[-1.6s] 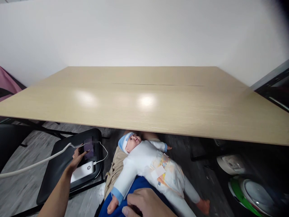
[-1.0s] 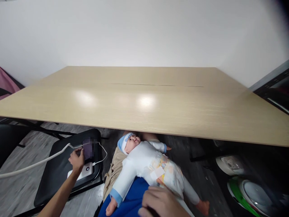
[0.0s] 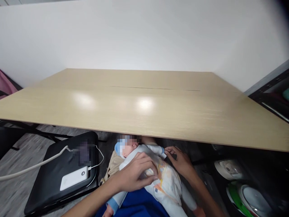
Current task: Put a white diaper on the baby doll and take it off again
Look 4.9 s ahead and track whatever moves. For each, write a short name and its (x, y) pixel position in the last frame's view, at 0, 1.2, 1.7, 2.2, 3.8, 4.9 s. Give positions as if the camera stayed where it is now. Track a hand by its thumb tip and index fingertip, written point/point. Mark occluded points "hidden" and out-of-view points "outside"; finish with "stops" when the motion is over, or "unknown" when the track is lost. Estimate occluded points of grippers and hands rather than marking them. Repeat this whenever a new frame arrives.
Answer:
baby doll in white outfit: (148, 169) (145, 168) (145, 168) (138, 176) (134, 186) (152, 140)
white diaper with orange print: (164, 183) (144, 195) (152, 175) (156, 164) stops
left hand: (158, 180)/(157, 179) (187, 191)/(178, 168) (184, 198)/(179, 174) (177, 205)/(178, 198) (113, 190)/(109, 172) (124, 128)/(120, 124)

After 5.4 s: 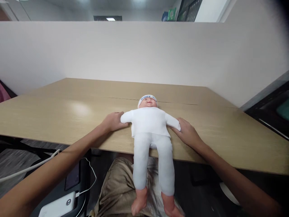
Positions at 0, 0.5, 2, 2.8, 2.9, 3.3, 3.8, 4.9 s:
baby doll in white outfit: (150, 130) (148, 113) (146, 96) stops
left hand: (129, 123)/(123, 119) (131, 109)/(125, 105) (122, 94)/(120, 92) (121, 92)/(120, 95) (121, 93)/(120, 95) (118, 93)/(118, 95) (118, 97)/(117, 97) (111, 151)/(117, 141)
right hand: (170, 125)/(174, 125) (165, 111)/(167, 110) (166, 99)/(169, 96) (171, 98)/(171, 100) (170, 98)/(171, 100) (172, 99)/(171, 97) (173, 101)/(173, 101) (170, 114)/(172, 110)

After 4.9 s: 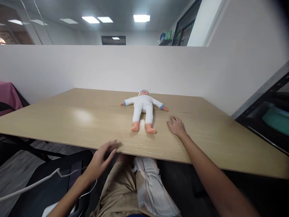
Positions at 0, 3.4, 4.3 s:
left hand: (113, 151)/(118, 143) (75, 176)/(66, 177) (79, 177)/(66, 177)
right hand: (167, 120)/(168, 117) (159, 137)/(162, 126) (158, 142)/(160, 131)

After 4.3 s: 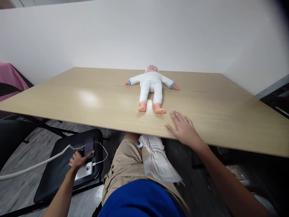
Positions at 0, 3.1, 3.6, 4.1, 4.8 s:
white diaper with orange print: (158, 160) (156, 140) (155, 133) (151, 132) (152, 130)
left hand: (93, 151)/(82, 151) (149, 137)/(147, 143) unknown

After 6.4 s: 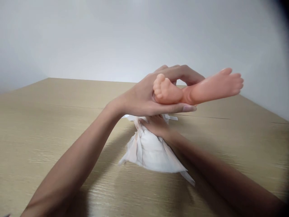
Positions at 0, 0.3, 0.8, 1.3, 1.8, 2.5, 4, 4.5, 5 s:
baby doll in white outfit: (174, 92) (170, 97) (159, 108) (155, 111) (154, 112) (154, 124) stops
white diaper with orange print: (151, 145) (152, 145) (155, 146) (155, 140) (155, 140) (154, 134) (153, 115) (153, 125) (152, 128)
left hand: (195, 111)/(200, 90) (191, 116)/(197, 96) (185, 147)/(189, 128) (130, 146)/(141, 137) (124, 144)/(141, 144) (140, 141)/(141, 138) (148, 99)/(146, 103) (145, 106)/(147, 113) (143, 106)/(145, 109)

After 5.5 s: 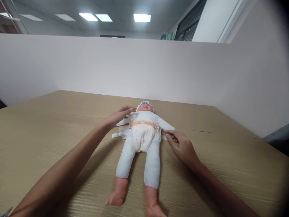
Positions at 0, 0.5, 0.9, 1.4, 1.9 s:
left hand: (135, 108)/(136, 110) (162, 132)/(157, 129) (160, 134)/(157, 127) (161, 137)/(157, 127) (159, 137)/(156, 125)
right hand: (167, 135)/(166, 133) (165, 138)/(165, 138) (163, 139)/(167, 140) (166, 131)/(173, 140) (154, 122)/(159, 128)

